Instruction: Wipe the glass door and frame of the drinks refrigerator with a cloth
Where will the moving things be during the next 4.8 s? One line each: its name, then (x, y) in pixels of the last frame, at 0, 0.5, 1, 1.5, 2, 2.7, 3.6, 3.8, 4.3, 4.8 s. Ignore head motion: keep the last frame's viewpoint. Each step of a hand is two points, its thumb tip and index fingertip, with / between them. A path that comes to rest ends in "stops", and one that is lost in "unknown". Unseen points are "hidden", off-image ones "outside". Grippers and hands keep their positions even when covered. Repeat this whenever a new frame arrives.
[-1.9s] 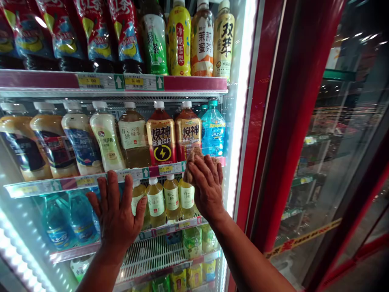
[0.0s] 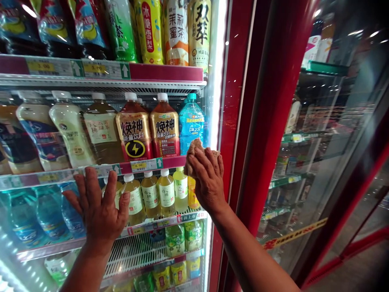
brown cleaning cloth: (198, 156) (209, 150) (214, 149) (220, 147) (222, 141) (221, 144) (217, 146) (217, 135) (213, 137) (211, 142)
left hand: (128, 193)/(114, 173) (128, 192)/(113, 173) (128, 192)/(114, 172) (131, 192)/(113, 171) (151, 187)/(144, 167) (151, 187)/(143, 167) (152, 186)/(142, 167) (152, 187)/(141, 167) (149, 190)/(140, 169) (133, 189)/(117, 168)
right hand: (197, 170)/(190, 154) (207, 165)/(204, 149) (211, 165)/(209, 147) (217, 162)/(216, 144) (217, 158)/(218, 138) (218, 157)/(220, 139) (216, 158)/(213, 141) (215, 151)/(213, 133) (210, 152)/(208, 134) (206, 156)/(205, 138)

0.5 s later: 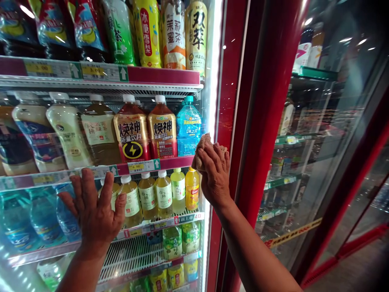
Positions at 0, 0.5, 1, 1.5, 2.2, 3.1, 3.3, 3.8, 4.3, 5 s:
brown cleaning cloth: (205, 151) (210, 150) (216, 148) (218, 143) (217, 146) (212, 147) (213, 136) (209, 138) (207, 143) (196, 152)
left hand: (125, 193)/(110, 174) (125, 193)/(111, 173) (127, 193)/(110, 172) (148, 189)/(140, 168) (148, 188)/(140, 168) (148, 187)/(139, 168) (148, 188)/(138, 168) (145, 191)/(137, 170) (130, 190)/(113, 169) (127, 193)/(113, 170)
right hand: (204, 166)/(200, 150) (207, 166)/(205, 148) (214, 163)/(212, 145) (213, 159)/(214, 140) (214, 158)/(215, 141) (212, 159)/(208, 142) (211, 152)/(209, 135) (206, 153)/(204, 136) (202, 157)/(201, 139) (194, 164)/(190, 148)

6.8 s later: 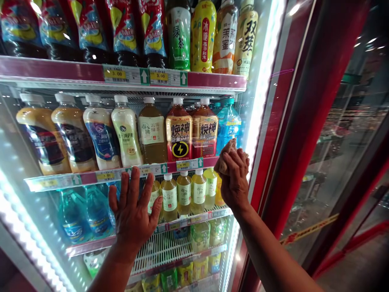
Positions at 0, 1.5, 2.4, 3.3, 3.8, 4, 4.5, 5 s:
brown cleaning cloth: (227, 157) (201, 162) (188, 162) (173, 162) (169, 159) (163, 162) (151, 170) (141, 172)
right hand: (223, 168)/(224, 153) (201, 173)/(195, 160) (189, 174)/(180, 159) (173, 175)/(164, 159) (167, 172)/(160, 156) (162, 176)/(155, 160) (154, 181)/(140, 164) (145, 186)/(125, 172)

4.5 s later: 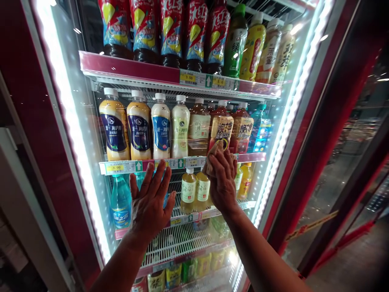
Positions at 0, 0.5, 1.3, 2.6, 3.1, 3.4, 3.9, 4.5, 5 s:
brown cleaning cloth: (215, 158) (208, 160) (205, 156) (186, 152) (174, 154) (169, 157) (164, 151) (150, 151) (136, 153)
left hand: (175, 191)/(171, 168) (172, 191)/(171, 169) (156, 186)/(154, 165) (137, 197)/(132, 175) (131, 194)/(122, 172) (130, 195)/(121, 172) (128, 196)/(121, 174) (124, 193)/(104, 167) (119, 196)/(102, 171)
right hand: (212, 169)/(212, 152) (205, 173)/(203, 158) (201, 174)/(200, 156) (185, 166)/(180, 147) (174, 169)/(167, 150) (171, 171)/(160, 154) (165, 166)/(154, 148) (150, 170)/(136, 150) (140, 172)/(122, 152)

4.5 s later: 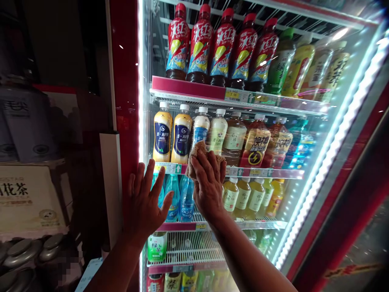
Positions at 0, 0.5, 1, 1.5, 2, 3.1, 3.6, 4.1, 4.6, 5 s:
brown cleaning cloth: (201, 159) (189, 159) (181, 160) (171, 161) (162, 164) (146, 153) (136, 148) (149, 140) (138, 136) (141, 138)
left hand: (172, 192)/(165, 168) (166, 193)/(162, 171) (167, 199)/(159, 176) (165, 202)/(158, 178) (141, 191)/(129, 163) (127, 183)/(109, 159) (128, 183)/(109, 161) (126, 183)/(94, 158) (128, 167)/(107, 134) (127, 168)/(110, 139)
right hand: (195, 174)/(195, 157) (187, 175)/(184, 158) (179, 176)/(171, 158) (171, 177)/(162, 159) (164, 182)/(151, 164) (146, 174)/(132, 159) (132, 172)/(123, 154) (148, 161)/(133, 142) (137, 160)/(126, 143) (140, 161)/(128, 144)

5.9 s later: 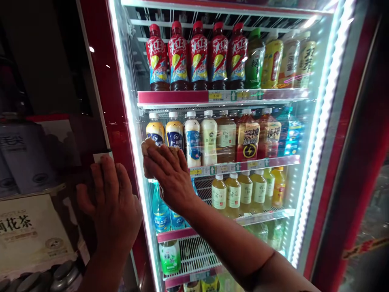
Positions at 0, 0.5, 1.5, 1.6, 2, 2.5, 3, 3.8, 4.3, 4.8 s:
brown cleaning cloth: (153, 152) (162, 157) (180, 159) (181, 165) (191, 165) (197, 163) (205, 163) (210, 155) (218, 156) (220, 156)
left hand: (131, 190)/(123, 163) (164, 191)/(144, 171) (167, 188)/(157, 169) (166, 188)/(158, 169) (166, 190)/(154, 171) (184, 193)/(179, 173) (193, 192)/(192, 171) (196, 191)/(195, 170) (212, 192)/(214, 170) (213, 190)/(214, 171)
right hand: (160, 176)/(142, 161) (165, 179)/(154, 164) (184, 181)/(174, 165) (185, 185)/(175, 170) (196, 183)/(186, 169) (200, 183)/(191, 167) (209, 182)/(200, 168) (215, 176)/(206, 160) (220, 178)/(214, 161) (221, 176)/(216, 160)

